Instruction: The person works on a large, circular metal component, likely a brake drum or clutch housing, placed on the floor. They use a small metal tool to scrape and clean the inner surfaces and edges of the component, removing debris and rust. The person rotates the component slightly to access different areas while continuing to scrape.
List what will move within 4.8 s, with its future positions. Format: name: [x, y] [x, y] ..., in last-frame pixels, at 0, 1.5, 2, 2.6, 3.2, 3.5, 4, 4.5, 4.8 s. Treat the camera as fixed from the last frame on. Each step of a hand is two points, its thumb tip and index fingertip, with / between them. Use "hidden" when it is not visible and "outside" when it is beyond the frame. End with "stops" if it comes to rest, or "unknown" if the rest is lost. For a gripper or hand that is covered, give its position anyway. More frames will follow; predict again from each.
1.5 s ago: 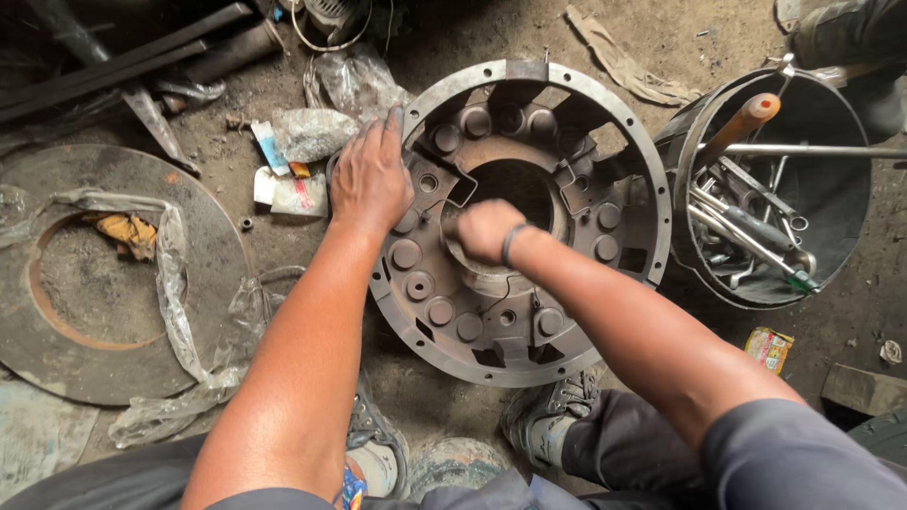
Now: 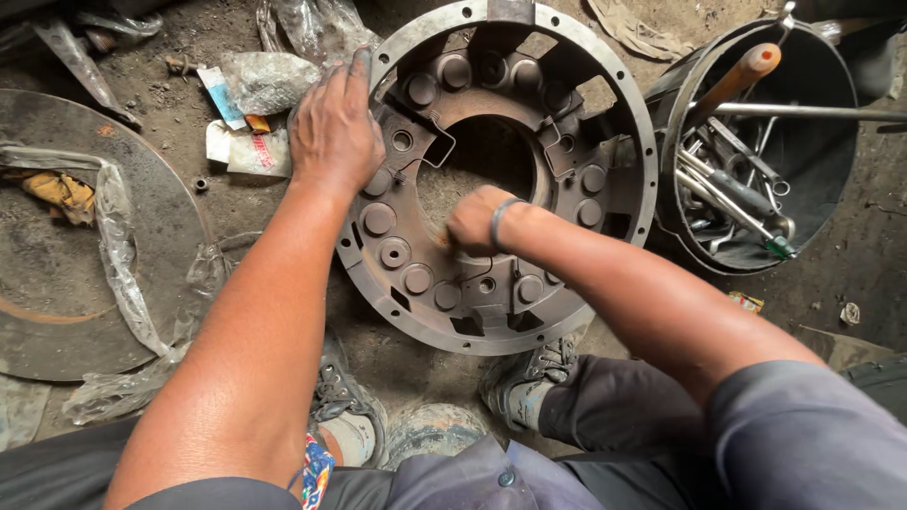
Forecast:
small flat metal scraper: [444, 244] [466, 239] [458, 244] [411, 193] [425, 239] [430, 216] [430, 207] [427, 202] [417, 202]
right hand: [465, 235]/[474, 236] [489, 224]/[494, 222] [485, 242]/[474, 245] [441, 194]/[429, 193] [451, 234]/[452, 233] [449, 219]/[438, 217] [450, 207]/[439, 204] [440, 198]/[447, 194] [435, 209]/[449, 204]

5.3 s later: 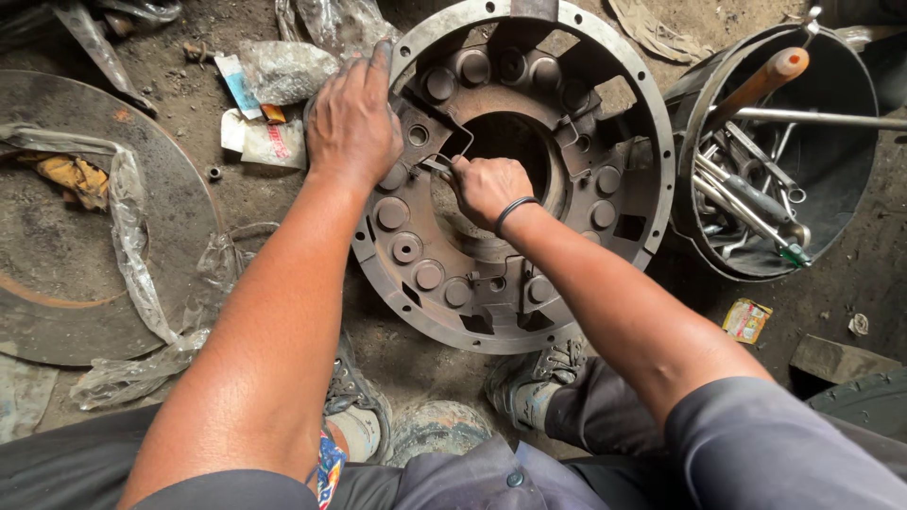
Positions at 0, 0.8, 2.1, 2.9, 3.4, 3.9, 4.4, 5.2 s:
large round metal clutch housing: [507, 176] [506, 168] [513, 172] [520, 200] [467, 199] [481, 184] [505, 180] [543, 145]
small flat metal scraper: [437, 166] [425, 220] [430, 188] [504, 223] [499, 241] [525, 221] [536, 240] [542, 218]
left hand: [371, 103]/[374, 37] [374, 99]/[372, 32] [383, 106]/[376, 38] [426, 248]/[385, 246] [369, 268]/[330, 257] [384, 243]/[350, 249] [370, 235]/[337, 220] [409, 204]/[357, 186]
right hand: [456, 176]/[461, 170] [459, 217]/[458, 212] [439, 197]/[453, 196] [505, 235]/[514, 234] [502, 255]/[513, 254] [527, 234]/[537, 228] [540, 254]/[550, 261] [549, 233]/[559, 238]

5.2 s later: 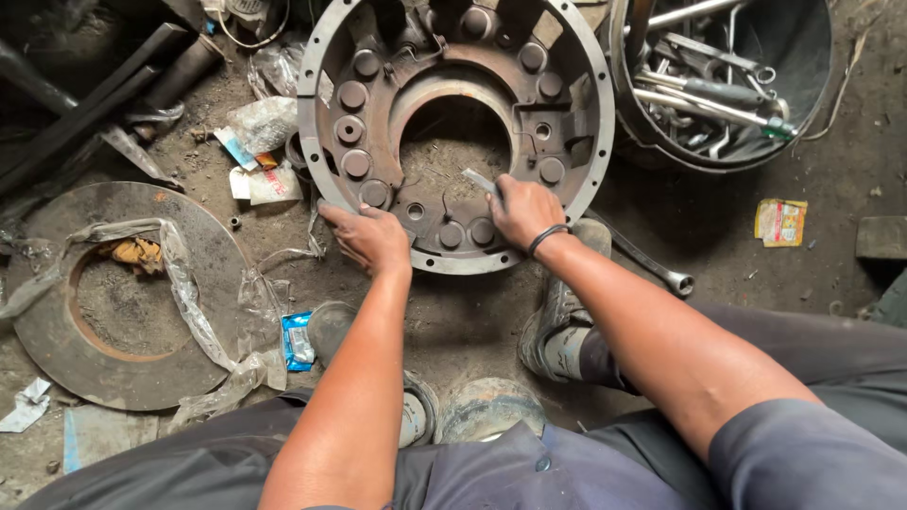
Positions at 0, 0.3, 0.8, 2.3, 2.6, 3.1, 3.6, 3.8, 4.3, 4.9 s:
large round metal clutch housing: [455, 120] [456, 130] [455, 122] [445, 118] [439, 117] [442, 116] [438, 119] [438, 118] [433, 121] [434, 126]
small flat metal scraper: [480, 183] [482, 194] [447, 185] [396, 166] [383, 163] [393, 176] [406, 186] stops
left hand: [364, 205]/[317, 202] [365, 216]/[319, 205] [340, 171]/[298, 147] [326, 171]/[286, 144] [326, 167]/[284, 140] [325, 170]/[284, 143] stops
right hand: [489, 193]/[504, 196] [485, 205]/[501, 209] [448, 191]/[458, 188] [409, 179]/[404, 178] [399, 170]/[397, 165] [414, 173]/[398, 184] [432, 176]/[419, 181] [441, 179]/[428, 183] [434, 181]/[430, 185] [437, 174]/[429, 177]

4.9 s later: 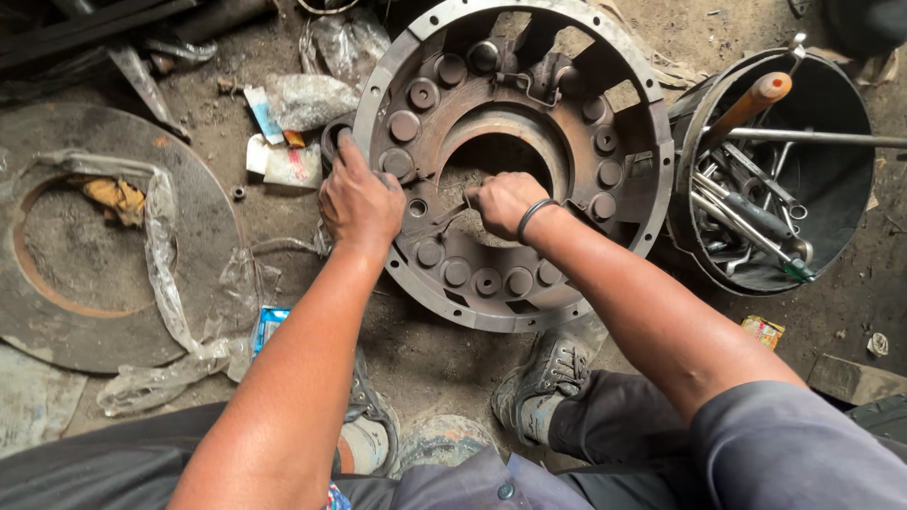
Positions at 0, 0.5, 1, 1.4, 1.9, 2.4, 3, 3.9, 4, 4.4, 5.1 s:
small flat metal scraper: [453, 213] [451, 216] [445, 221] [443, 222] [464, 210] [445, 217] [457, 210] [454, 208] [457, 208] [436, 174] [435, 184]
right hand: [490, 207]/[478, 204] [487, 214]/[469, 210] [483, 221]/[480, 220] [480, 223]/[484, 223] [497, 205]/[491, 207] [481, 211]/[463, 208] [481, 215]/[456, 211] [480, 209]/[461, 205] [482, 211]/[476, 208] [474, 180]/[458, 173] [469, 193]/[454, 183]

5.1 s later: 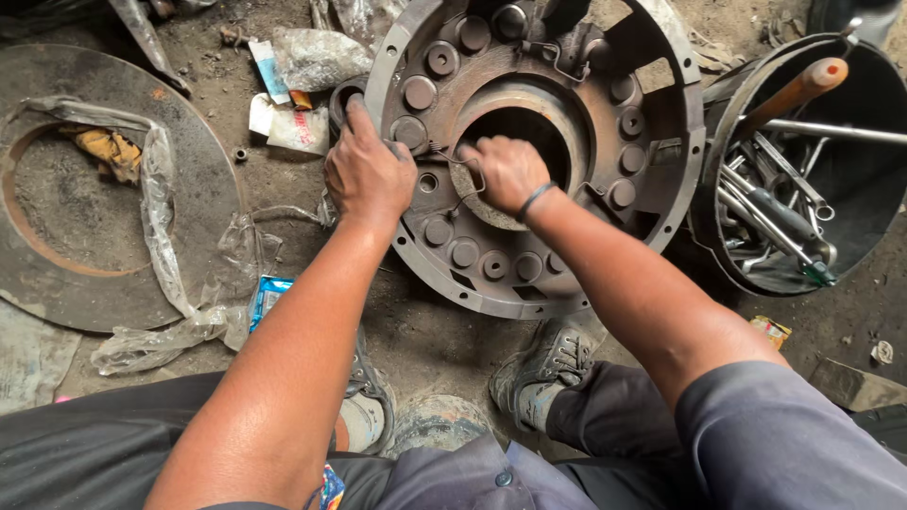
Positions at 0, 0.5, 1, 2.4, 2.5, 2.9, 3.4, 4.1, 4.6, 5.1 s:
large round metal clutch housing: [533, 140] [534, 142] [531, 139] [532, 139] [532, 142] [531, 142] [530, 143] [529, 148] [529, 156] [544, 164]
small flat metal scraper: [451, 159] [463, 141] [445, 181] [453, 212] [448, 237] [462, 228] [486, 178] [598, 132] [575, 209] [588, 221]
left hand: [390, 143]/[351, 96] [390, 144]/[350, 100] [387, 141]/[346, 95] [387, 136]/[349, 92] [385, 135]/[350, 91] [386, 134]/[348, 90] [389, 140]/[353, 94] [393, 132]/[356, 72] [408, 207]/[375, 212] [418, 216]/[400, 219]
right hand: [485, 171]/[470, 160] [489, 148]/[473, 142] [490, 185]/[488, 182] [483, 222]/[477, 214] [492, 239]/[479, 229] [491, 231]/[480, 222] [522, 175]/[514, 178] [616, 157]/[616, 154] [594, 228]/[595, 231] [605, 249]/[606, 248]

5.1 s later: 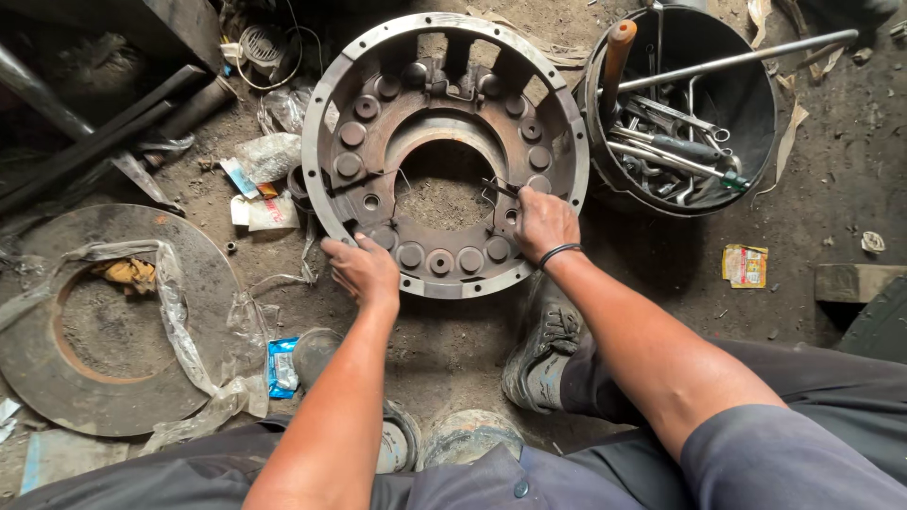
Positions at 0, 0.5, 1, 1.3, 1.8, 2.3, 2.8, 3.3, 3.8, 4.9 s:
large round metal clutch housing: [445, 154] [452, 165] [446, 151] [450, 149] [438, 146] stops
small flat metal scraper: [500, 188] [486, 229] [409, 195] [385, 187] [381, 182] [369, 183] [416, 221] [408, 211] [366, 191] [356, 202]
left hand: [360, 233]/[346, 241] [335, 187]/[311, 187] [325, 179]/[309, 194] [325, 179]/[309, 195] [317, 180]/[303, 196] [313, 181]/[298, 194] [314, 178]/[299, 191] [315, 178]/[298, 191] [310, 172]/[300, 188] [311, 172]/[303, 188]
right hand: [523, 206]/[525, 206] [499, 253]/[501, 250] [449, 213]/[439, 205] [414, 183]/[408, 179] [408, 187]/[400, 186] [399, 178]/[390, 180] [432, 211]/[436, 206] [425, 204]/[422, 208] [395, 192]/[387, 187] [384, 202]/[375, 194]

